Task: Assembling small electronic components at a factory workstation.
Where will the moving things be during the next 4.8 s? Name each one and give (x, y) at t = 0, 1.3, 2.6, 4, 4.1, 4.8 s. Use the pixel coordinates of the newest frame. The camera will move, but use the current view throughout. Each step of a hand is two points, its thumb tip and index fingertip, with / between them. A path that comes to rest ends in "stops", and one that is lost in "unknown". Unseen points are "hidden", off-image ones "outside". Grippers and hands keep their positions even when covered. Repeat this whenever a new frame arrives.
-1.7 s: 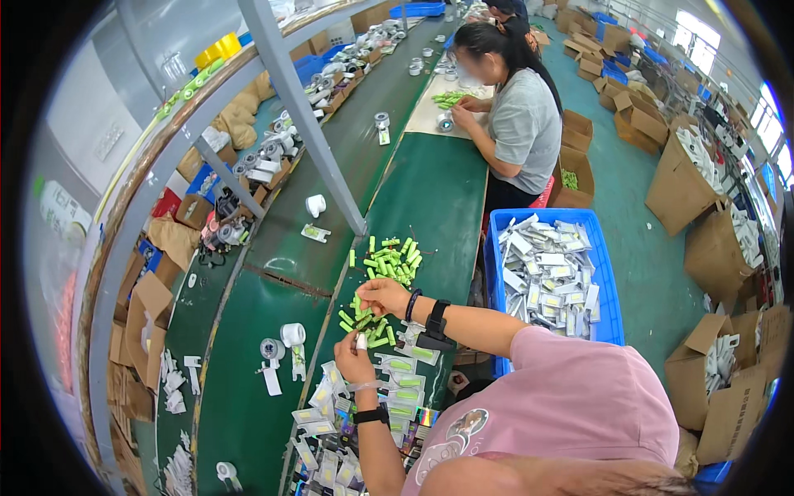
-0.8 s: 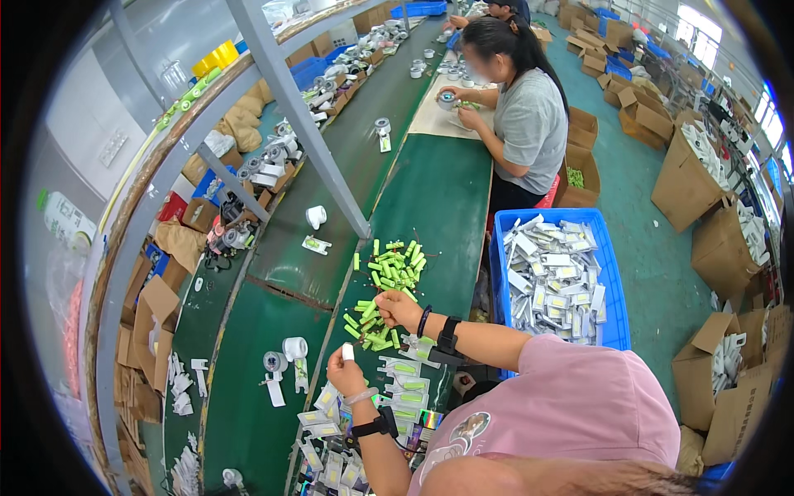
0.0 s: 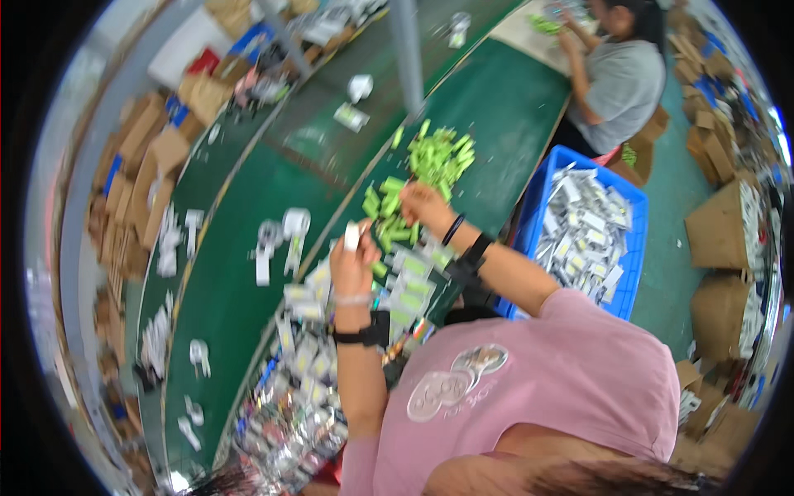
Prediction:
green battery with wire leads: (378, 268) (374, 287) hidden (379, 339) (379, 339) (376, 333)
left hand: (351, 230)/(368, 223) (360, 261)/(354, 239) (358, 281)/(354, 270) (339, 352)/(340, 340) (343, 352)/(344, 340) (366, 343)/(368, 333)
right hand: (401, 194)/(401, 199) (371, 248)/(358, 214) (371, 264)/(373, 260) (382, 346)/(382, 335) (382, 345)/(382, 335) (382, 333)/(386, 326)

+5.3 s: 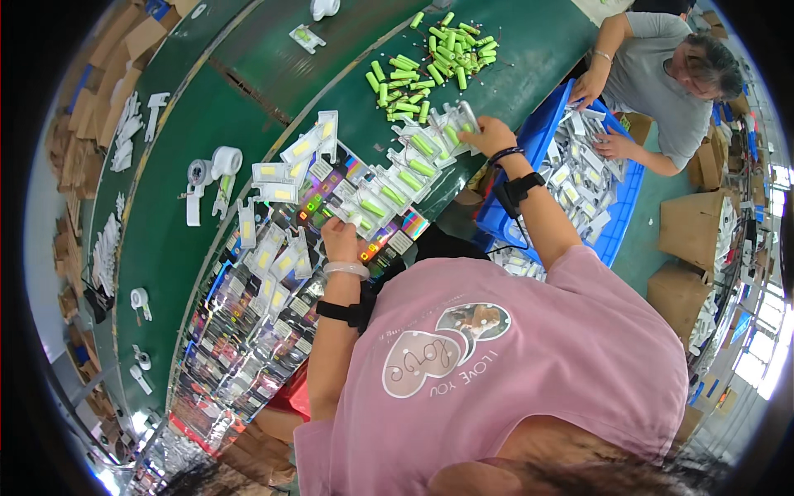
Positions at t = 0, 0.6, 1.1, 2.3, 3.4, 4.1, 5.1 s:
bunch of white housings with green batteries: (409, 167) (410, 160) (402, 153) (392, 176) (521, 61) (562, 24) (560, 22)
left hand: (354, 220)/(349, 212) (378, 192)/(371, 194) (395, 182)/(376, 171) (390, 193)/(373, 183) (402, 129)/(397, 113) (303, 219)/(301, 195) (301, 194)/(313, 179)
right hand: (463, 132)/(484, 123) (431, 156)/(428, 137) (410, 176)/(407, 150) (400, 222)/(382, 178) (535, 78)/(506, 59) (558, 24)/(579, 39) (487, 96)/(493, 79)

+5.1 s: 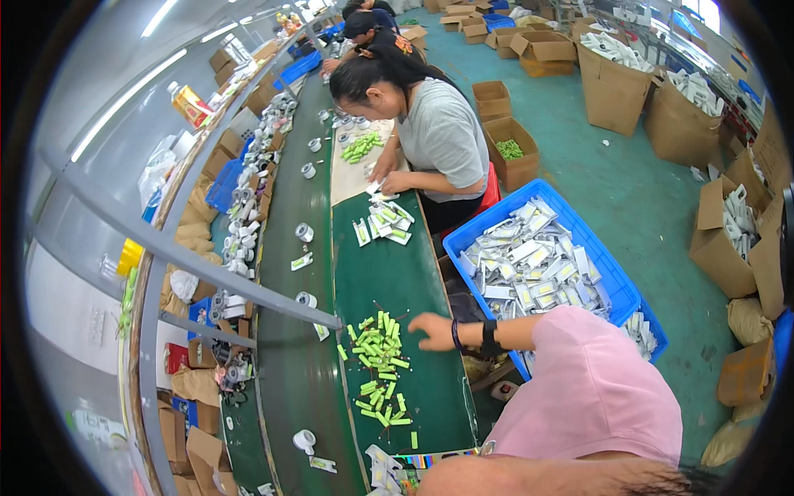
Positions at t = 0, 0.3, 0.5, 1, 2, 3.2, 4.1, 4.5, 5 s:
left hand: (415, 475)/(412, 462) (433, 471)/(425, 462) (433, 480)/(427, 475) (391, 495)/(383, 489) outside unknown
right hand: (423, 344)/(412, 329) (442, 433)/(422, 426) (458, 452)/(438, 449) (469, 451)/(460, 451) unknown

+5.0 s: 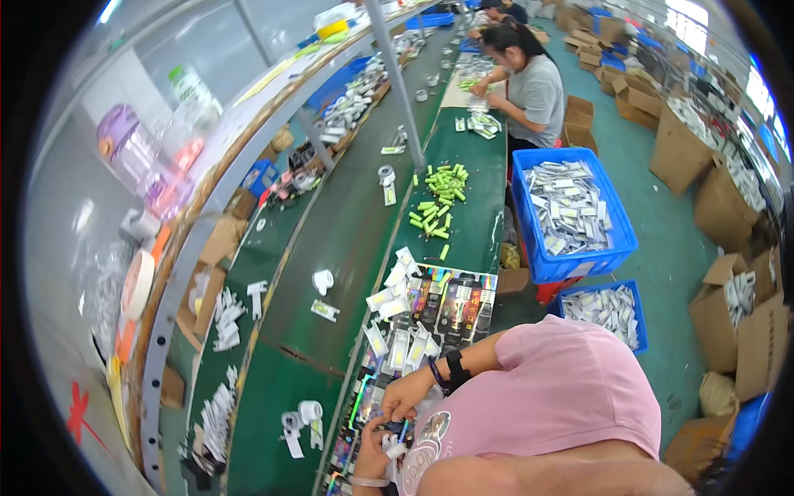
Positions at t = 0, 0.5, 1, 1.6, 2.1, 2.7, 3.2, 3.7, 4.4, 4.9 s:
white lamp head with battery housing: (395, 444) (374, 447) (381, 441) (372, 426) (372, 438) (364, 442) (368, 440) (366, 440) (370, 439) (358, 449)
left hand: (403, 448)/(383, 421) (386, 447)/(366, 414) (391, 434)/(369, 420) (368, 429)/(373, 422) (361, 431)/(364, 418) (382, 436)/(357, 423) (387, 437)/(360, 423) (380, 437)/(358, 421) (380, 434)/(364, 420) (347, 451)/(340, 441)
right hand: (393, 422)/(390, 423) (383, 438)/(382, 437) (394, 436)/(388, 430) (388, 413)/(380, 408) (375, 413)/(358, 412) (376, 429)/(369, 428) (381, 430)/(372, 429) (379, 429)/(371, 428) (384, 428)/(377, 428) (346, 434)/(344, 433)

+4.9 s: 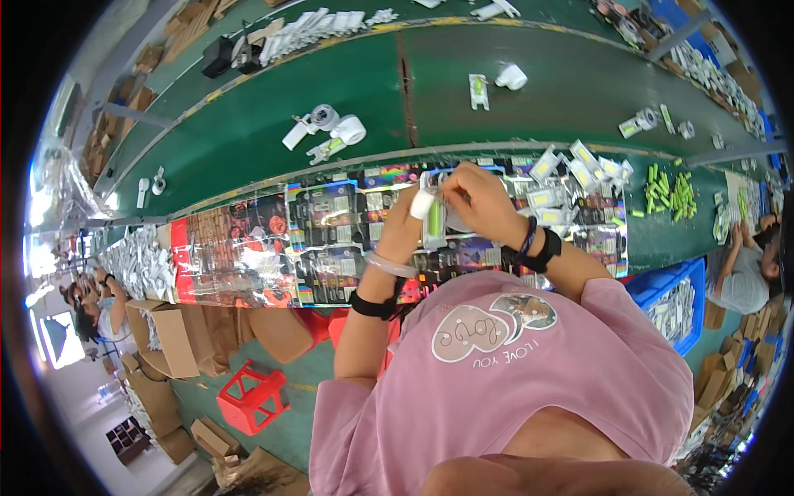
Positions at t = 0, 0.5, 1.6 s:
white lamp head with battery housing: (435, 213) (409, 96) (404, 107)
white lamp head with battery housing: (340, 136) (340, 136) (408, 212)
left hand: (418, 198)/(418, 180) (327, 174)/(308, 161) (418, 227)/(416, 198)
right hand: (450, 191)/(452, 189) (370, 119)/(361, 115) (448, 236)/(450, 226)

